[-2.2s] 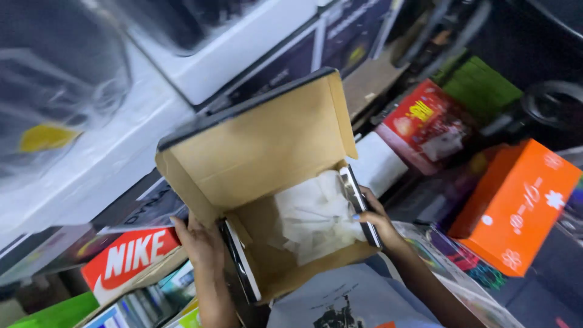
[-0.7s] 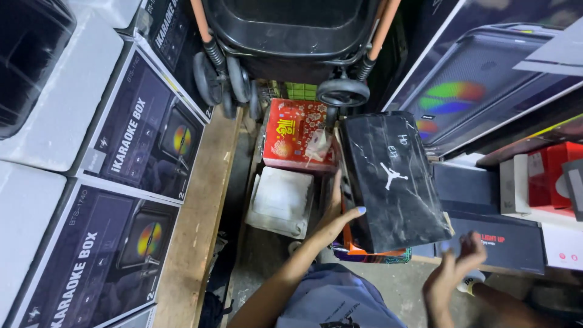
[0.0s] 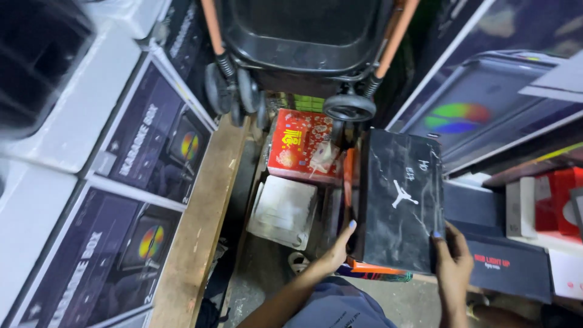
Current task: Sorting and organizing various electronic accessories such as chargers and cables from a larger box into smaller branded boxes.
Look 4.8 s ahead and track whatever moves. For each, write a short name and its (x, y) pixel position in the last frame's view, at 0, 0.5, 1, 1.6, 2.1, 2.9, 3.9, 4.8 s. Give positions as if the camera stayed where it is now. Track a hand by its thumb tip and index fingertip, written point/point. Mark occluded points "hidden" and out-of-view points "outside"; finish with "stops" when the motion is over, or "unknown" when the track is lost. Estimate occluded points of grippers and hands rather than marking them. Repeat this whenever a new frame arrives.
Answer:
black Jordan shoebox: (399, 200) (381, 178) hidden hidden hidden hidden hidden hidden
left hand: (352, 225)/(360, 219) (274, 251)/(277, 241) outside outside outside outside outside outside
right hand: (437, 236)/(443, 222) (364, 189)/(364, 184) outside outside outside outside outside outside

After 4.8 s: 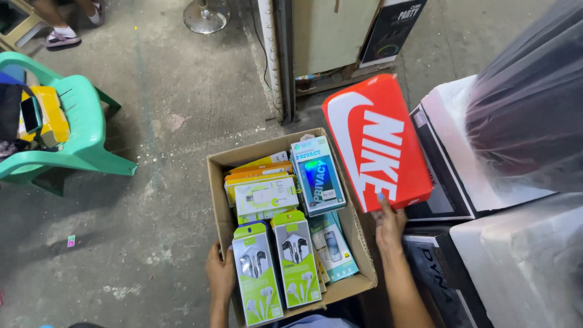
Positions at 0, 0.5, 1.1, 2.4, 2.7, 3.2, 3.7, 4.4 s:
red Nike shoebox: (377, 146) (384, 211) (353, 274) (372, 283) stops
black cable in clear plastic bag: hidden hidden hidden (349, 258) (349, 258) (363, 262) (375, 261) (255, 159)
left hand: (230, 247)/(222, 240) (242, 242)/(240, 223) (302, 234)/(296, 209) (303, 260)/(311, 244) (304, 263)/(312, 247) (307, 264)/(314, 250) (311, 273)/(314, 250) (233, 189)/(222, 166)
right hand: (382, 200)/(387, 192) (411, 288)/(410, 274) outside (355, 305)/(369, 276) (353, 299)/(365, 267) (373, 288)/(380, 257) (399, 299)/(398, 274) (358, 270)/(361, 245)

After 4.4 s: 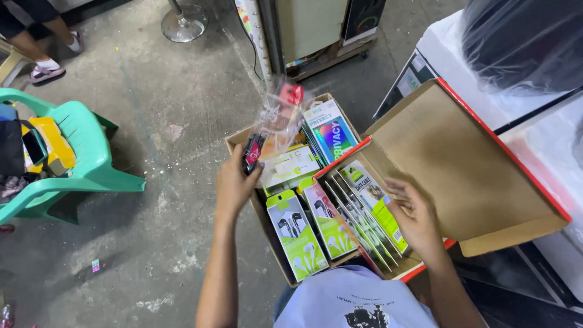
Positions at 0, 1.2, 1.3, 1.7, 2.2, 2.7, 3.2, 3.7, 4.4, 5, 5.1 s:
black cable in clear plastic bag: (273, 126) (288, 129) (282, 132) (305, 113) stops
green and white data cable pack: (375, 202) (375, 202) (375, 202) (375, 202) (375, 193) (387, 186) (373, 169) (314, 161) (288, 147) (293, 142) (293, 142)
green and white data cable pack: hidden hidden hidden hidden hidden (374, 201) (374, 201) (374, 201) (374, 201) (384, 182) (387, 177)
left hand: (258, 159)/(244, 140) (268, 145)/(265, 126) (284, 146)/(277, 125) (354, 199)/(357, 180) (356, 211)/(357, 204) (359, 210)/(361, 188) (387, 219)/(355, 169) (304, 182)/(282, 166) (283, 163)/(299, 142) (303, 179)/(298, 160) (333, 199)/(318, 171)
right hand: (387, 200)/(386, 179) (377, 213)/(380, 190) (376, 212)/(379, 190) (378, 217)/(379, 193) (381, 219)/(383, 192) (409, 200)/(407, 189) (375, 213)/(375, 196) (395, 207)/(393, 195) (373, 221)/(375, 198) (410, 204)/(409, 191) (415, 205)/(413, 193)

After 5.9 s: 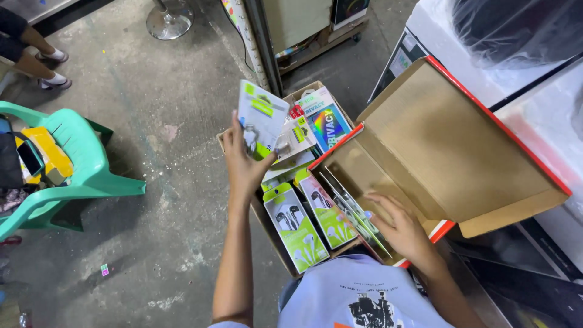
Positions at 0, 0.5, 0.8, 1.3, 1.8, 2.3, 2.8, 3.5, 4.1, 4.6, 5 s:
red Nike shoebox: (399, 184) (399, 184) (399, 184) (399, 184) (399, 184) (399, 184) (399, 184) (399, 184) (404, 186) (401, 198) (369, 211)
green and white data cable pack: (261, 123) (277, 140) (280, 141) (274, 142) (274, 142) hidden hidden hidden hidden hidden hidden
green and white data cable pack: (355, 210) (359, 204) (368, 188) (365, 178) (281, 137) (268, 139) stops
green and white data cable pack: hidden hidden (357, 217) (357, 217) (357, 217) (355, 200) (377, 176) (270, 158) (286, 150) (296, 157) (296, 157)
left hand: (274, 153)/(234, 111) (271, 163)/(269, 122) (281, 158)/(265, 125) (379, 225)/(338, 167) (282, 173)/(251, 133) (268, 165)/(253, 127) (324, 206)/(306, 175) (264, 184)/(246, 159) (289, 176)/(286, 147) (323, 182)/(322, 160) (316, 173)/(315, 160)
right hand: (372, 217)/(368, 195) (369, 213)/(365, 199) (389, 204)/(388, 192) (388, 202)/(383, 190) (364, 214)/(360, 197) (371, 207)/(368, 199) (398, 192)/(391, 183) (483, 220)/(513, 214) (455, 218)/(466, 207) (451, 242)/(458, 233) (405, 284)/(432, 230)

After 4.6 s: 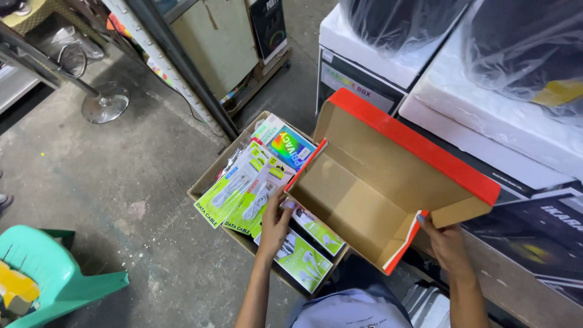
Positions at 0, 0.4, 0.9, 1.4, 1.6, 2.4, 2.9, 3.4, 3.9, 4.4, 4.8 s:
red Nike shoebox: (364, 196) (343, 218) (352, 225) (551, 316) outside outside outside hidden hidden hidden hidden
green earphone box: (319, 231) (319, 231) (319, 231) (319, 231) (319, 231) (319, 231) (319, 231) (319, 231) (319, 231) (316, 202) (347, 204)
left hand: (291, 207)/(284, 187) (283, 200)/(279, 188) (282, 193)/(280, 179) (508, 267)/(495, 231) (535, 279)/(525, 258) outside outside (400, 255)/(399, 260) (297, 219)/(296, 211) (301, 222)/(298, 210) (345, 228)/(337, 207)
right hand: (422, 218)/(424, 208) (396, 274)/(400, 214) (424, 275)/(428, 240) outside outside outside outside (507, 326)/(509, 311) (351, 238)/(350, 218) (327, 234)/(346, 189) (368, 240)/(398, 201)

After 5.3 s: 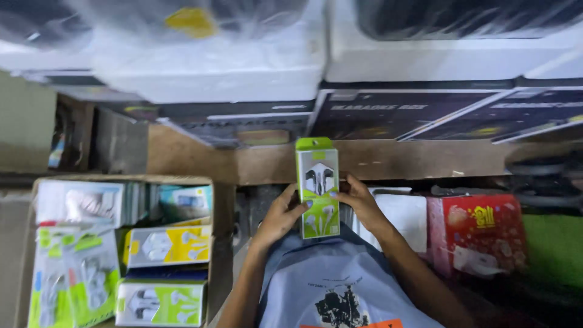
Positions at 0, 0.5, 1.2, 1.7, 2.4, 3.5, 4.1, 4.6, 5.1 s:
green earphone box: (318, 189) (397, 168) (394, 149) stops
green earphone box: (159, 303) (159, 303) (159, 303) (159, 303) (159, 303) (153, 314) (146, 284) (277, 179) (399, 161)
left hand: (308, 204)/(309, 185) (333, 189)/(331, 172) (327, 191)/(320, 177) (321, 191)/(316, 174) (153, 289)/(134, 285) (123, 318)/(107, 325) (110, 306)/(92, 302) (209, 207)/(209, 205) (296, 174)/(294, 174)
right hand: (334, 194)/(331, 179) (402, 171)/(401, 170) (397, 154)/(400, 152) (387, 162)/(390, 160) (251, 189)/(245, 189) (191, 297)/(171, 289) (193, 268)/(181, 256) (296, 187)/(293, 180) (402, 171)/(402, 172)

